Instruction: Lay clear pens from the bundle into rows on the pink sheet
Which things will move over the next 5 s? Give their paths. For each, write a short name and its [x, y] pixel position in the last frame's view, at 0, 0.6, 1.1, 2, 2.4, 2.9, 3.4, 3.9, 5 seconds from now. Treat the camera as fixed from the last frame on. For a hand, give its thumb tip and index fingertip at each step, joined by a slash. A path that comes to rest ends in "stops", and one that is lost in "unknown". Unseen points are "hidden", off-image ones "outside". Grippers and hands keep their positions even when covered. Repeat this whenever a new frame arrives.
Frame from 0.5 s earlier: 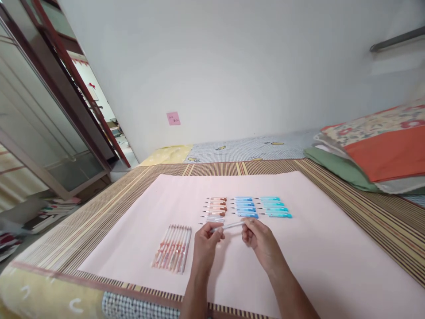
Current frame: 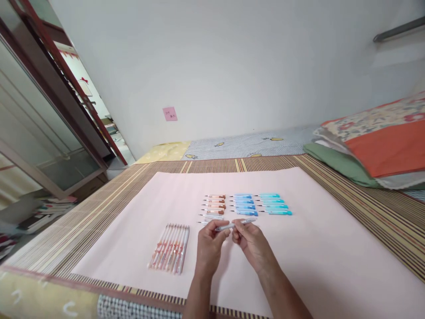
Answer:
clear white pen with black tip: [234, 225] [235, 223] [233, 223] [233, 224] [234, 225] [222, 225] [213, 218] [209, 216] [229, 231]
clear plastic pen sleeve: hidden hidden hidden hidden hidden [244, 227] [241, 224] [225, 237] [213, 263]
left hand: [231, 229]/[229, 224] [229, 226]/[226, 217] [230, 225]/[227, 224] [228, 224]/[225, 221] [221, 219]/[222, 223] [213, 217]/[214, 228] [206, 216]/[207, 224] [200, 214]/[205, 222] [209, 225]/[205, 232]
right hand: [235, 220]/[234, 227] [235, 219]/[234, 227] [235, 221]/[233, 229] [233, 221]/[233, 226] [232, 222]/[231, 227] [230, 225]/[229, 222] [241, 219]/[237, 220] [216, 236]/[219, 237] [241, 231]/[239, 236]

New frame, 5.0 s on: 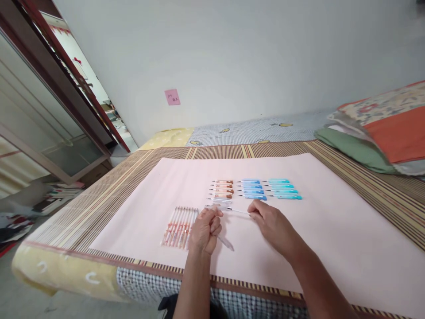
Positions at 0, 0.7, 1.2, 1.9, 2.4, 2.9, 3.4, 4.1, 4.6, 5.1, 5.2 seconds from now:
clear white pen with black tip: [238, 213] [230, 208] [231, 207] [226, 206] [225, 207] [225, 209] [232, 206] [246, 200] [241, 202] stops
clear plastic pen sleeve: [224, 241] [227, 248] [208, 246] [203, 241] stops
left hand: [219, 207]/[215, 213] [225, 213]/[224, 214] [205, 212]/[207, 209] [193, 209]/[196, 207] [194, 208]/[198, 207] unknown
right hand: [250, 213]/[249, 217] [232, 211]/[233, 207] [234, 217]/[233, 218] [230, 215]/[229, 214] [230, 214]/[228, 214] [229, 212]/[228, 214] [233, 209]/[230, 208] [241, 198]/[241, 204] [237, 204]/[235, 208] stops

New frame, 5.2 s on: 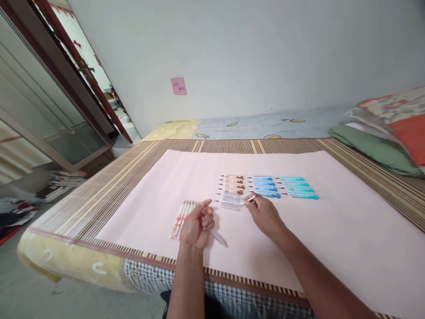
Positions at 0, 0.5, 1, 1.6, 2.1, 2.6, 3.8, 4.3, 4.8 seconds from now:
clear white pen with black tip: [252, 198] [257, 191] [248, 202] [248, 206] [236, 203] [236, 212] [234, 212] [232, 216] [225, 217]
clear plastic pen sleeve: [218, 237] [218, 237] [223, 239] [235, 240] [227, 233] [225, 233] [221, 235] [220, 237] [217, 235]
left hand: [209, 203]/[211, 202] [209, 203]/[211, 202] [215, 204]/[217, 203] [240, 208]/[234, 212] [220, 200]/[218, 202] [218, 201]/[216, 203] [222, 202]/[220, 208] [224, 205]/[221, 210] [215, 201]/[212, 208]
right hand: [247, 200]/[245, 204] [256, 192]/[260, 200] [254, 207]/[255, 210] [237, 214]/[240, 217] [240, 205]/[243, 215] [236, 212]/[238, 220] [234, 212]/[234, 219] [228, 213]/[227, 214] [231, 219]/[234, 225]

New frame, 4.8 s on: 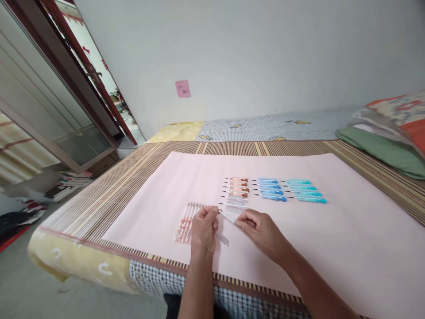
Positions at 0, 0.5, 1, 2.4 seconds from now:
left hand: [220, 204]/[217, 210] [224, 207]/[217, 207] [204, 204]/[203, 205] [207, 204]/[208, 206]
right hand: [236, 222]/[239, 228] [240, 223]/[239, 227] [250, 218]/[242, 221] [246, 214]/[245, 220]

